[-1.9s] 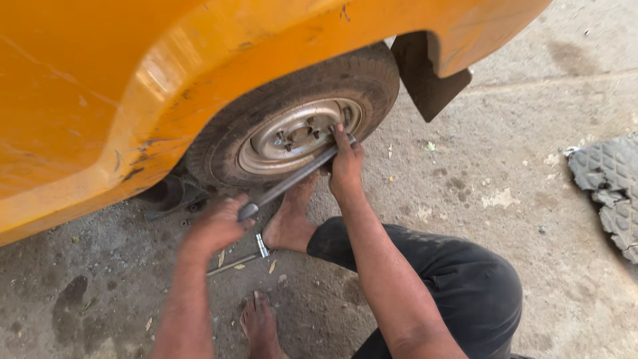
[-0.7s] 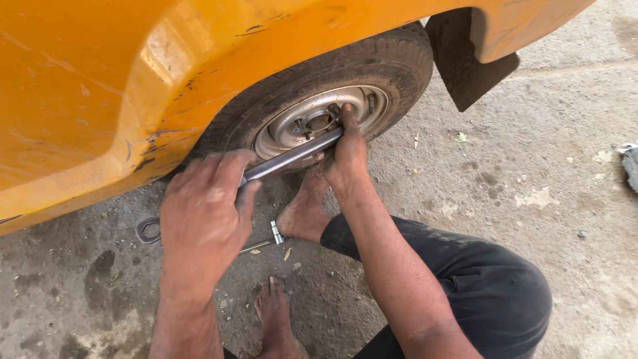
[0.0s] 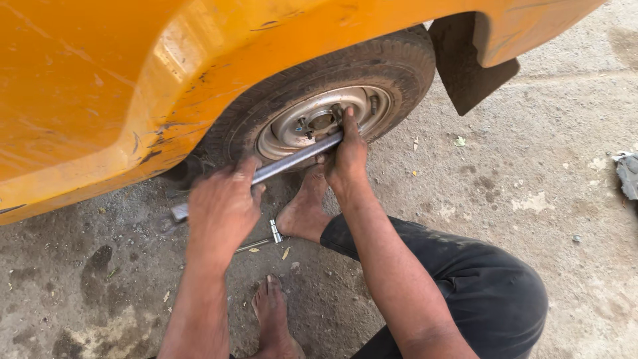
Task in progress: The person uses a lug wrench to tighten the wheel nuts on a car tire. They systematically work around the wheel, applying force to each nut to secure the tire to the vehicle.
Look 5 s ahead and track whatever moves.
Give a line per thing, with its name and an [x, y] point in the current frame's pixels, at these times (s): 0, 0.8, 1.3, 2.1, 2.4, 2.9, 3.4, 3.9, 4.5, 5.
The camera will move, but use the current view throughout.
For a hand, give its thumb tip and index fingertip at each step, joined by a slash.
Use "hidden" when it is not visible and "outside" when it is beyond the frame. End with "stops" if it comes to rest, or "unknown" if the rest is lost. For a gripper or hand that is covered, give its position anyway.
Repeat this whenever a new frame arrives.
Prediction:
long steel lug wrench with socket: [274, 169] [276, 172] [303, 166] [304, 152] [353, 159] [406, 153] [411, 132] [247, 155] [313, 176] [333, 182]
left hand: [259, 188]/[253, 170] [267, 187]/[259, 174] [296, 187]/[283, 162] [302, 153]/[300, 154] [298, 156]/[318, 168] [342, 135]/[346, 138] [343, 124]/[347, 128] [321, 122]/[338, 120] [337, 145]/[366, 166] [334, 153]/[336, 159]
right hand: [351, 112]/[335, 124] [350, 114]/[335, 122] [334, 112]/[334, 129] [292, 136]/[307, 143] [390, 141]/[393, 158] [467, 148]/[451, 152] [456, 129]/[444, 127] [333, 144]/[340, 137] [361, 135]/[359, 137] [353, 132]/[361, 138]

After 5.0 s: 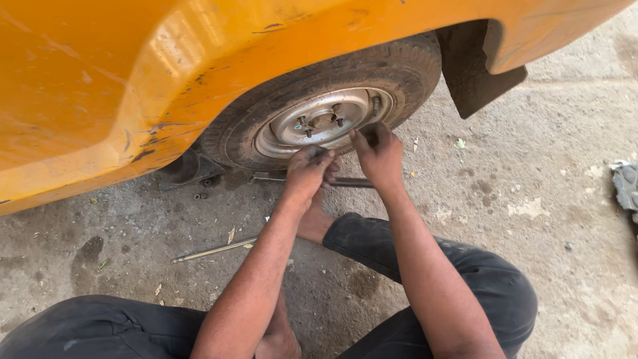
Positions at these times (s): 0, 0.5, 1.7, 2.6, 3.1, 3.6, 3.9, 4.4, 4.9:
long steel lug wrench with socket: [331, 181] [313, 181] stops
left hand: [333, 152]/[335, 157] [248, 209]/[234, 196] [234, 224]/[227, 201] [234, 229]/[229, 203] stops
right hand: [354, 131]/[361, 137] [333, 105]/[329, 113] [353, 107]/[331, 120] [339, 107]/[335, 116] [336, 106]/[334, 121] [336, 106]/[339, 127] [333, 107]/[334, 123] [335, 106]/[338, 125] [340, 108]/[329, 123]

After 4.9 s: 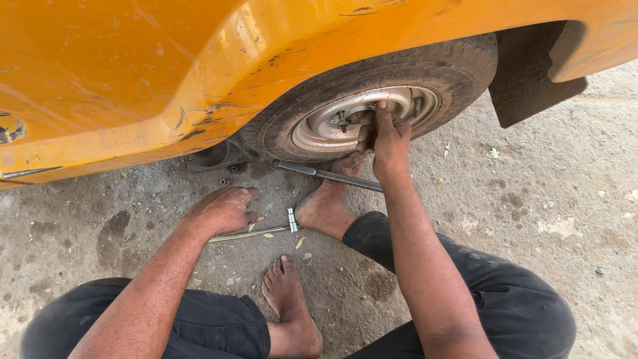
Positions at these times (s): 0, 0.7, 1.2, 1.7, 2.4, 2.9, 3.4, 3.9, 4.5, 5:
long steel lug wrench with socket: [340, 177] [340, 177] [340, 177] [340, 177] [340, 177] [340, 177] [340, 177] [340, 177] [340, 177] [353, 182]
left hand: [259, 219]/[255, 193] [259, 220]/[255, 196] [259, 221]/[256, 196] [258, 222]/[255, 198] [258, 223]/[255, 197] [259, 224]/[256, 198] [260, 224]/[257, 197] [260, 225]/[257, 200] [259, 226]/[256, 200] [241, 172]/[253, 180]
right hand: [378, 105]/[365, 120] [374, 102]/[372, 122] [375, 102]/[375, 115] [379, 105]/[371, 119] [372, 104]/[379, 121] [378, 107]/[381, 118] [376, 106]/[377, 119] [379, 106]/[375, 123] [375, 109]/[380, 122] [273, 173]/[284, 166]

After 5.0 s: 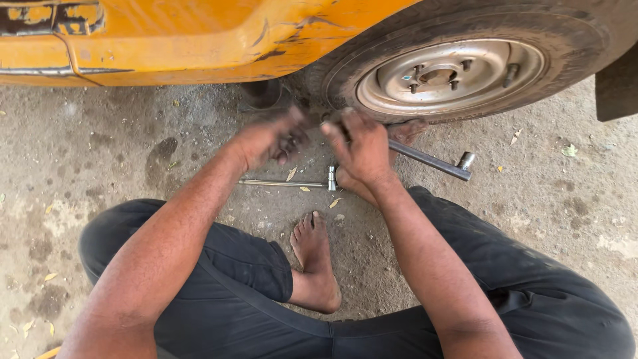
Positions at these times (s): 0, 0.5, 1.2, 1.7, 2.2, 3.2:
long steel lug wrench with socket: [407, 151] [394, 146] [269, 190] stops
left hand: [292, 118]/[302, 130] [270, 143]/[277, 131] [282, 113]/[276, 100] [292, 110]/[290, 100] [307, 69]/[302, 54] [292, 50]/[282, 31]
right hand: [326, 124]/[338, 120] [383, 139]/[409, 140] [292, 170]/[304, 157] [331, 188]/[348, 171] [383, 149]/[408, 125] [531, 65]/[609, 35]

